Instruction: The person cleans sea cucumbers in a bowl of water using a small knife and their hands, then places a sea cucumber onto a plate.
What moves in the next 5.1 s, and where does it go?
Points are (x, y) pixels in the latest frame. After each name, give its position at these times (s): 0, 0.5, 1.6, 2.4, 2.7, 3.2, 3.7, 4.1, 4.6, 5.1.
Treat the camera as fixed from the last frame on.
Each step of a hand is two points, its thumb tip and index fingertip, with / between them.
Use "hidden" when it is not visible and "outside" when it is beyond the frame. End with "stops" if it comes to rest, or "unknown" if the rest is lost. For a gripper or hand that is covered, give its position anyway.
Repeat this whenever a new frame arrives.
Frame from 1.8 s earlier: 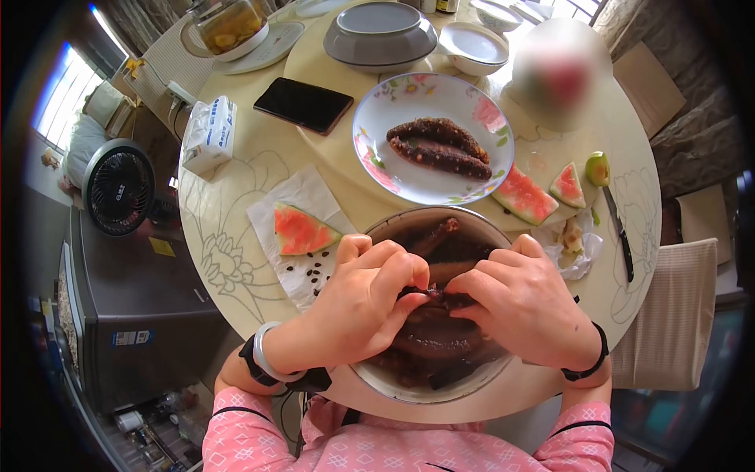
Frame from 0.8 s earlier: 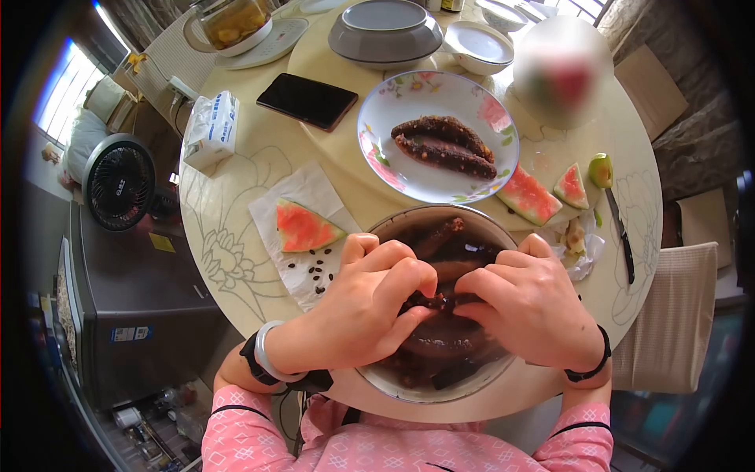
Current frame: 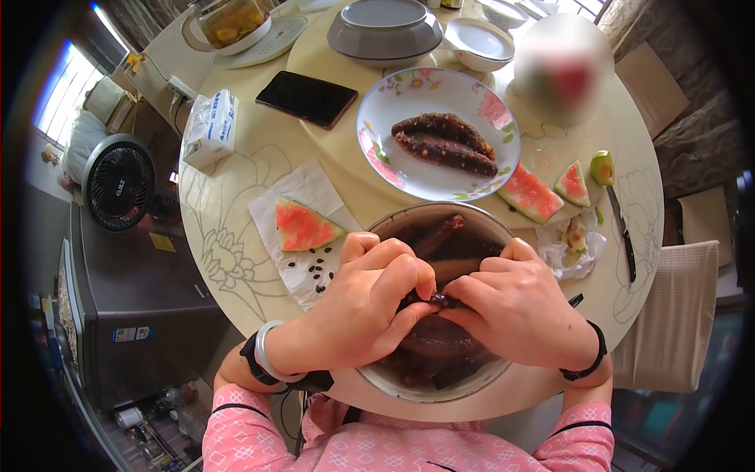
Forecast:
dark brown sea cucumber: (440, 301) (447, 298) (444, 308) (453, 298) (451, 299) (465, 303) (467, 305) (456, 309) (460, 292) (453, 292)
left hand: (417, 304)/(420, 289) (415, 307)/(429, 284) (430, 318)/(439, 295) (409, 301)/(435, 280) (408, 303)/(431, 283) (417, 295)/(431, 275) (411, 300)/(438, 282) (409, 306)/(434, 290) (421, 296)/(438, 271) (423, 295)/(431, 273)
right hand: (446, 314)/(466, 302) (470, 305)/(487, 301) (468, 315)/(475, 309) (490, 307)/(500, 300) (480, 306)/(491, 303) (505, 314)/(518, 306) (512, 306)/(525, 299) (493, 313)/(504, 307) (493, 309)/(507, 298) (475, 311)/(491, 301)

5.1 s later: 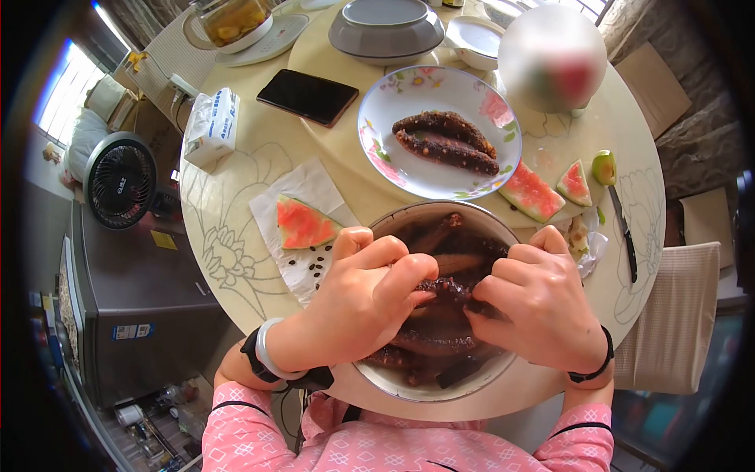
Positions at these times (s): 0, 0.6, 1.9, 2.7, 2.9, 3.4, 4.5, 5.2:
dark brown sea cucumber: (453, 291) (450, 297) (467, 302) (456, 302) (455, 315) (453, 301) (451, 299) (463, 276)
left hand: (423, 294)/(431, 272) (418, 302)/(433, 282) (398, 296)/(443, 257) (423, 312)/(450, 273) (426, 328)/(450, 292) (405, 301)/(435, 274) (413, 314)/(432, 289) (421, 300)/(435, 257)
right hand: (475, 311)/(491, 301) (471, 303)/(487, 298) (510, 312)/(519, 300) (501, 313)/(508, 310) (516, 321)/(507, 307) (489, 316)/(500, 288) (485, 305)/(490, 307) (511, 292)/(521, 268)

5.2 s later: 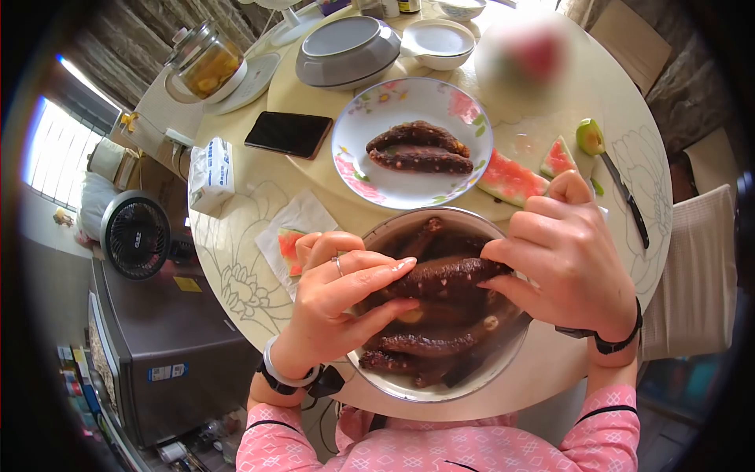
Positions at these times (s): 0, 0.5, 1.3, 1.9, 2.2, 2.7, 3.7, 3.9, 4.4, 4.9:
dark brown sea cucumber: (441, 277) (431, 278) (431, 273) (405, 151) (421, 142) stops
left hand: (410, 305)/(411, 264) (392, 291)/(399, 262) (390, 284)/(394, 260) (363, 171)/(357, 146) (385, 156)/(381, 133) (376, 198)/(372, 153) (404, 291)/(415, 250) (400, 289)/(412, 252) (395, 297)/(403, 261) (399, 296)/(410, 260)
right hand: (497, 285)/(498, 260) (478, 290)/(482, 265) (470, 285)/(472, 262) (510, 259)/(515, 224) (501, 295)/(508, 288) (472, 314)/(450, 304) unknown

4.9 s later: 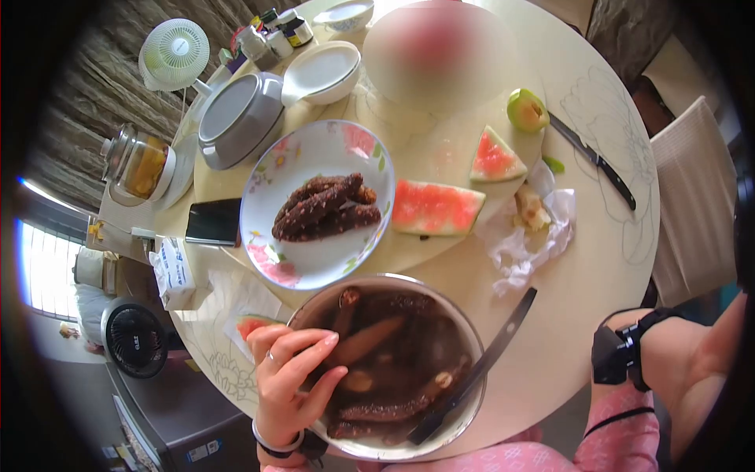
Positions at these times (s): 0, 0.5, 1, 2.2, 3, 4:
long black-handled utensil: (484, 363) (484, 363) (484, 363) (470, 334) (453, 331) (459, 324)
dark brown sea cucumber: (387, 411) (387, 411) (387, 411) (369, 387) (373, 392) (372, 396)
left hand: (342, 367)/(334, 338) (343, 368)/(338, 343) (353, 394)/(347, 386) (359, 395)/(348, 382) (360, 392)/(354, 387) (359, 392)/(353, 390)

